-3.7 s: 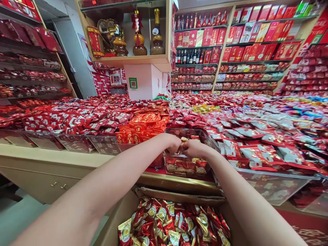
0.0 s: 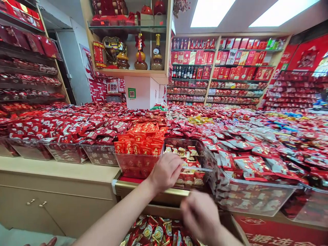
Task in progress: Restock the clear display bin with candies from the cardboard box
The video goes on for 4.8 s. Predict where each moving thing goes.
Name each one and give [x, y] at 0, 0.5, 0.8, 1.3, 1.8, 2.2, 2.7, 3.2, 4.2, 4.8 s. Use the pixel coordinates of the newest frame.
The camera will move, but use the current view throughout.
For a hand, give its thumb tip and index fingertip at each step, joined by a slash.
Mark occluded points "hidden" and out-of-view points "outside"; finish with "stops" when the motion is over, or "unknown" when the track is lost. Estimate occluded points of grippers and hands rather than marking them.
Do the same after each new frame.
red and gold wrapped candy: hidden hidden hidden hidden [163, 227] [174, 197] [175, 200] [183, 174] [186, 160] hidden
left hand: [181, 170]/[184, 166] outside/[155, 236] outside/[153, 232] outside/[151, 230] [152, 236]/[159, 223] [176, 202]/[174, 191] [173, 198]/[173, 189] [168, 224]/[169, 217] outside outside
right hand: [180, 203]/[178, 210] [174, 239]/[168, 232] [183, 239]/[174, 227] [180, 243]/[172, 228] unknown

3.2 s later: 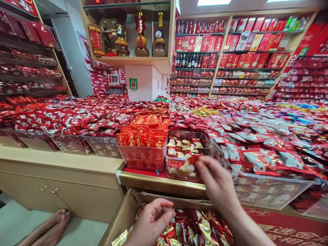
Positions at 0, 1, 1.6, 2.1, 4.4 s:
red and gold wrapped candy: [189, 166] [191, 152] hidden hidden hidden
left hand: [172, 214]/[173, 207] outside outside outside [188, 157]/[191, 157]
right hand: [195, 164]/[192, 163] [197, 158]/[194, 158] [189, 156]/[188, 158] unknown

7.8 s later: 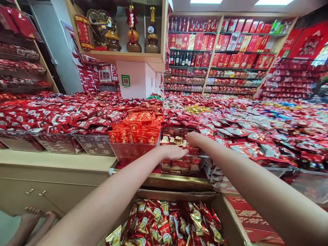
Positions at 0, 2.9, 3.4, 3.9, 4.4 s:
left hand: [190, 151]/[186, 153] [182, 155]/[186, 155] [188, 152]/[184, 155] [193, 151]/[184, 156] [191, 148]/[184, 151]
right hand: [190, 146]/[188, 144] [194, 153]/[193, 155] [200, 154]/[193, 159] [199, 153]/[194, 156] [197, 153]/[190, 152]

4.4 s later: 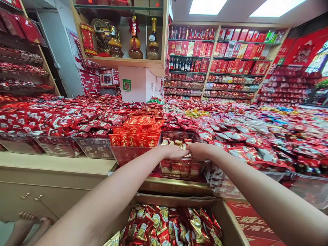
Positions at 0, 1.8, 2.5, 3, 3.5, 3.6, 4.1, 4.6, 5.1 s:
red and gold wrapped candy: hidden hidden [164, 209] [163, 213] [161, 221] [165, 219] [173, 173] hidden hidden
left hand: [191, 152]/[184, 155] [144, 243]/[152, 229] [169, 215]/[165, 201] [167, 217]/[166, 215] [165, 219]/[160, 222] [163, 215]/[157, 220] [159, 192]/[164, 199] unknown
right hand: [197, 157]/[190, 156] [179, 242]/outside [171, 214]/[171, 215] [170, 219]/[169, 215] [169, 217]/[168, 218] [168, 225]/[167, 211] [181, 183]/[178, 182] [182, 140]/[181, 142] [180, 147]/[175, 143]

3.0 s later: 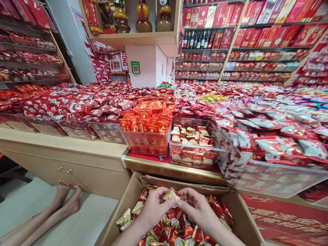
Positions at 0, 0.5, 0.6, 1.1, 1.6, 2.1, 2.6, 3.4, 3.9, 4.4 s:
red and gold wrapped candy: [172, 197] [171, 203] [174, 202] [184, 161] hidden hidden hidden hidden hidden hidden
left hand: [177, 201]/[175, 198] [174, 202]/[169, 204] [173, 198]/[166, 201] [169, 179]/[174, 186] unknown
right hand: [179, 203]/[178, 199] [178, 201]/[177, 201] [177, 208]/[176, 195] [193, 171]/[190, 171] [195, 126]/[194, 128] [192, 134]/[186, 130] [194, 135]/[191, 126] [192, 190]/[180, 187] [179, 136]/[182, 129] [185, 134]/[179, 130]

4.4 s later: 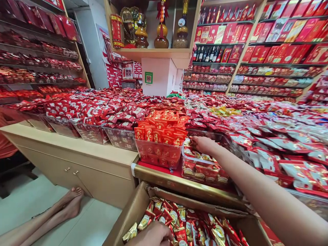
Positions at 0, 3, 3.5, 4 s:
red and gold wrapped candy: hidden hidden [182, 228] [191, 207]
right hand: [197, 145]/[191, 140] [187, 195]/[176, 189] [180, 227]/[178, 221] [196, 209]/[197, 216]

